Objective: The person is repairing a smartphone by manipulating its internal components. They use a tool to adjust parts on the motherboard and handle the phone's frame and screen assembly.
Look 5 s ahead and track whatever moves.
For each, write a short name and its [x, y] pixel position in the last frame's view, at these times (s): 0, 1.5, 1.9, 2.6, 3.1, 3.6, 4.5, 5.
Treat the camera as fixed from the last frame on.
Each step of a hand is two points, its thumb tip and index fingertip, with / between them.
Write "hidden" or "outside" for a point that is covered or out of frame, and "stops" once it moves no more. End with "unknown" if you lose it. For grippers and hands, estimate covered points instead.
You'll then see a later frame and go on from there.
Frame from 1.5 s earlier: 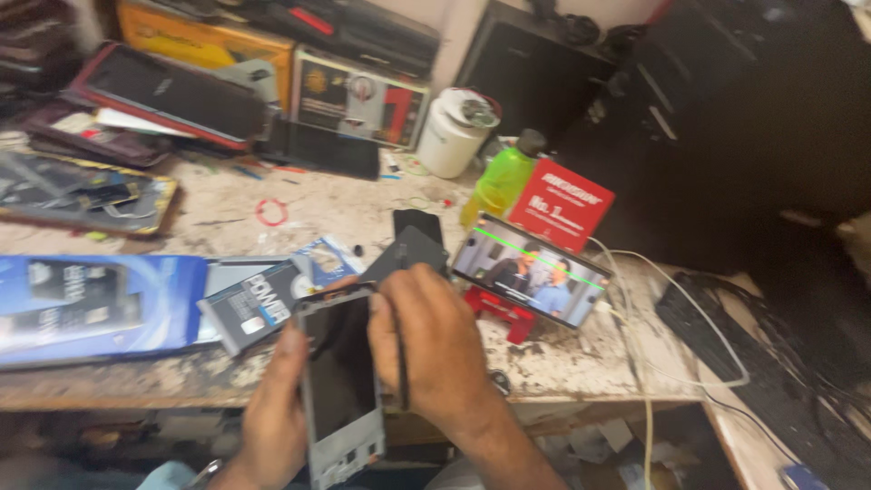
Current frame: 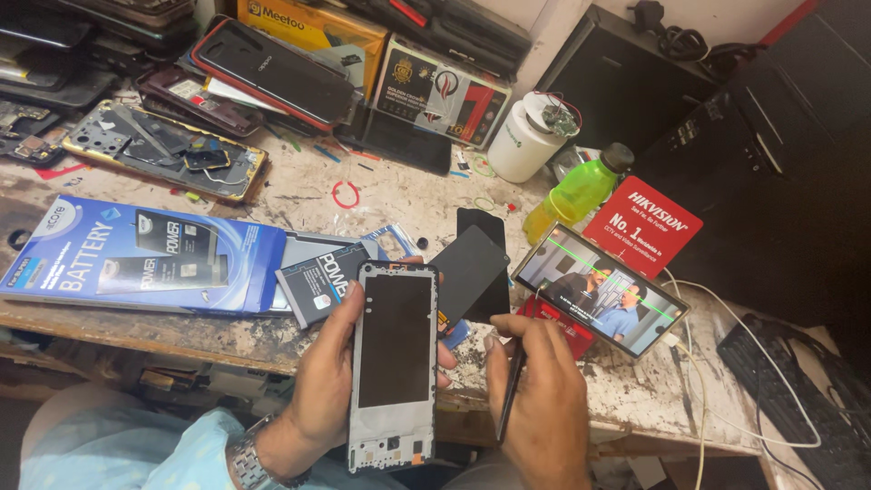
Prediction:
smartphone frame without screen: [395, 365] [391, 371] [394, 371] [405, 375] [400, 381] [389, 371] [376, 378] [382, 375]
black tweezers: [512, 381] [479, 361] [441, 365] [466, 365] [448, 387] [509, 392] [390, 398] [435, 408]
left hand: [352, 287]/[434, 287] [341, 312]/[386, 301] [343, 312]/[380, 295] [368, 306]/[422, 281] [365, 311]/[419, 279] [337, 286]/[427, 287] [316, 288]/[412, 294] [310, 277]/[419, 284]
right hand: [491, 341]/[500, 324] [435, 310]/[432, 315] [444, 309]/[456, 312] [452, 308]/[459, 309] [445, 318]/[455, 318] [481, 329]/[485, 326] [359, 443]/[383, 372] [377, 417]/[387, 372]

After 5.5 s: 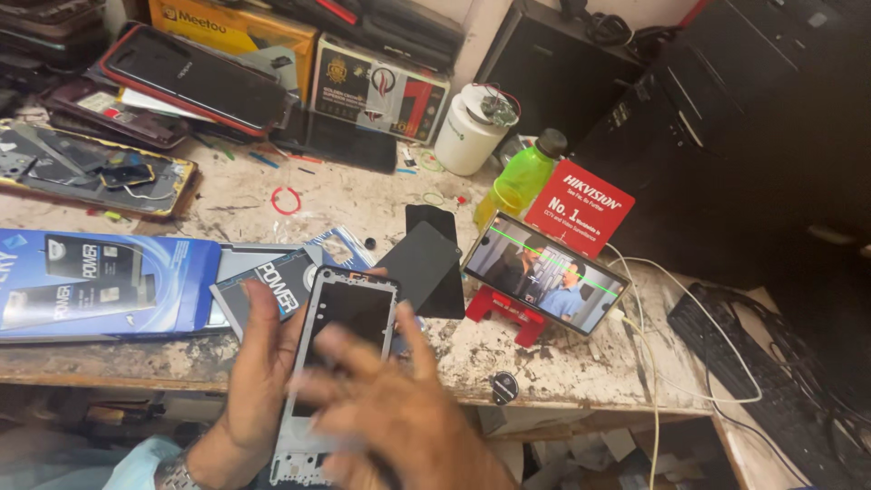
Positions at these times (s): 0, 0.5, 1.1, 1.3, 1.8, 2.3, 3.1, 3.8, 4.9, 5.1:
smartphone frame without screen: [338, 374] [337, 370] [334, 369] [336, 366] [332, 354] [333, 354] [325, 361] [314, 357] [356, 395] [334, 353]
black tweezers: [367, 442] [464, 420] [454, 422] [413, 416] [428, 470] [372, 489] [436, 451] [486, 422] [500, 400] [502, 397]
left hand: [251, 283]/[366, 292] [247, 276]/[376, 279] [246, 279]/[369, 272] [261, 278]/[367, 269] [255, 275]/[374, 281] [253, 281]/[364, 271] [233, 302]/[336, 270] [232, 297]/[335, 260] [355, 339]/[414, 285] [276, 276]/[367, 259]
right hand: [322, 440]/[325, 413] [421, 393]/[406, 375] [411, 397]/[408, 368] [375, 409]/[378, 370] [402, 483]/[397, 450] outside [344, 441]/[347, 422] [480, 396]/[434, 371] [539, 352]/[499, 342] [517, 373]/[471, 359]

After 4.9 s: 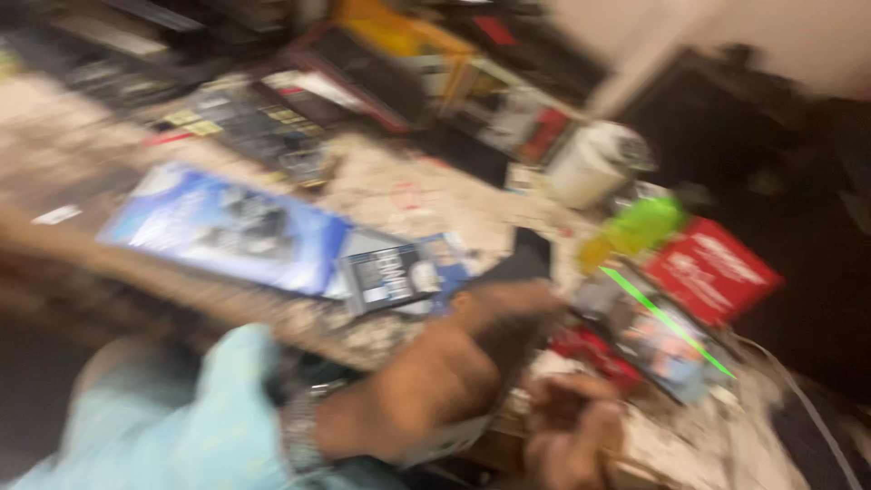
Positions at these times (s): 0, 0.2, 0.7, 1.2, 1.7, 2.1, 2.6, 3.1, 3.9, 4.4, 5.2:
smartphone frame without screen: [479, 395] [437, 347] [469, 367] [522, 462] [519, 461] [509, 456] [485, 445] [477, 450] [398, 345] [393, 338] [379, 333]
black tweezers: [580, 445] [582, 443] [585, 425] [603, 456] [603, 450] [601, 451] [597, 465] [570, 443] [569, 434] [547, 417] [543, 413]
left hand: [492, 341]/[555, 303] [405, 259]/[486, 265] [463, 344]/[519, 292] outside/[552, 385] outside/[552, 441] outside/[544, 415] outside/[515, 399] [473, 483]/[505, 395] [356, 257]/[445, 282] [344, 253]/[438, 278] [326, 256]/[425, 282]
right hand: [626, 408]/[583, 384] [605, 423]/[554, 393] [615, 412]/[559, 383] [623, 409]/[564, 383] [628, 416]/[564, 390] [627, 418]/[563, 391] [608, 412]/[559, 388] [549, 392]/[534, 382] [550, 399]/[527, 384] [530, 397]/[516, 394] [520, 386]/[508, 391]

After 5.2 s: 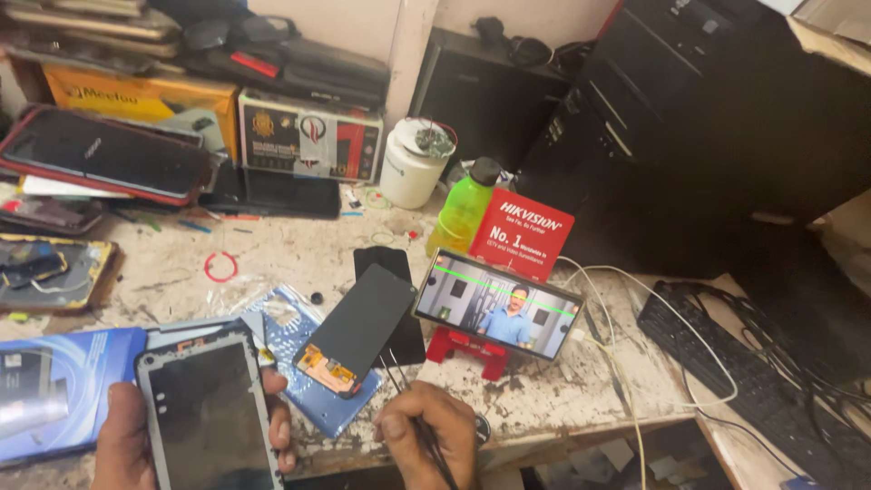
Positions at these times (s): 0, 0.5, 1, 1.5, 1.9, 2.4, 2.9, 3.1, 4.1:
smartphone frame without screen: [215, 436] [224, 442] [228, 445] [225, 440] [230, 437] [256, 459] [262, 419] [253, 419] [253, 417]
left hand: [113, 382]/[253, 357] [122, 379]/[255, 358] [125, 382]/[275, 372] [127, 380]/[274, 375] [133, 378]/[269, 361] [173, 385]/[301, 377] [172, 363]/[304, 339] [163, 357]/[285, 323] [165, 349]/[283, 323]

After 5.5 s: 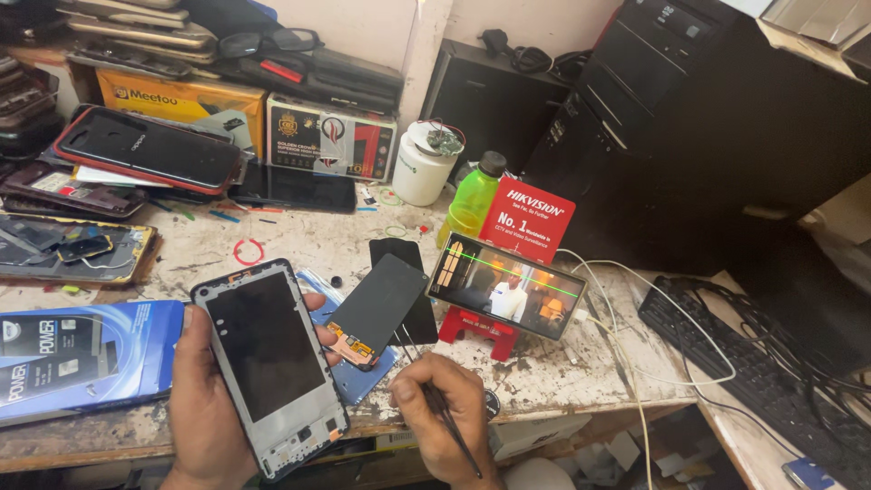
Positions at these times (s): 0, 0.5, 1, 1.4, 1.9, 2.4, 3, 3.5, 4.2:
black tweezers: [437, 400] [437, 403] [436, 404] [433, 403] [433, 393] [437, 409] [386, 468] [387, 479] [372, 469]
left hand: [187, 309]/[289, 288] [182, 313]/[291, 290] [160, 311]/[297, 288] [171, 311]/[294, 288] [181, 304]/[302, 285] [165, 310]/[297, 283] [166, 315]/[296, 284] [164, 320]/[292, 288] [170, 321]/[293, 289]
right hand: [398, 382]/[398, 394] [398, 384]/[398, 394] [399, 385]/[397, 395] [398, 387]/[393, 389] [437, 388]/[400, 371] [407, 390]/[416, 361] [354, 427]/[357, 411] [353, 428]/[357, 421] [348, 421]/[353, 414]

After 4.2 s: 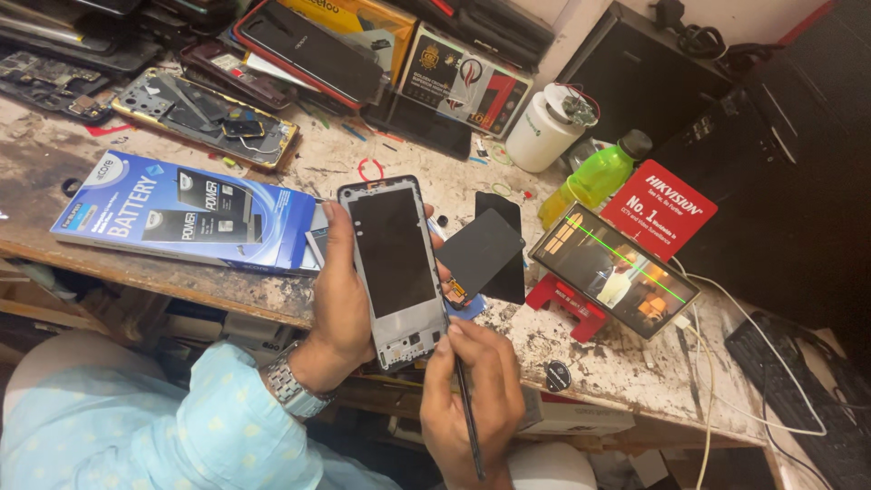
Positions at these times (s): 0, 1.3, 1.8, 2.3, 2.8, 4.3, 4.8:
smartphone frame without screen: [395, 272] [398, 279] [396, 278] [398, 280] [397, 280] [396, 287] [397, 293]
black tweezers: [463, 391] [470, 385] [467, 387] [467, 386] [467, 391] [481, 364] [438, 378]
left hand: [327, 205]/[425, 209] [330, 207]/[431, 218] [332, 207]/[432, 218] [333, 210]/[432, 222] [330, 209]/[432, 219] [332, 217]/[432, 225] [346, 226]/[429, 239]
right hand: [448, 343]/[456, 338] [447, 339]/[456, 327] [445, 340]/[454, 327] [446, 340]/[454, 328] [444, 343]/[453, 332] [457, 320]/[462, 307] [442, 326]/[456, 317]

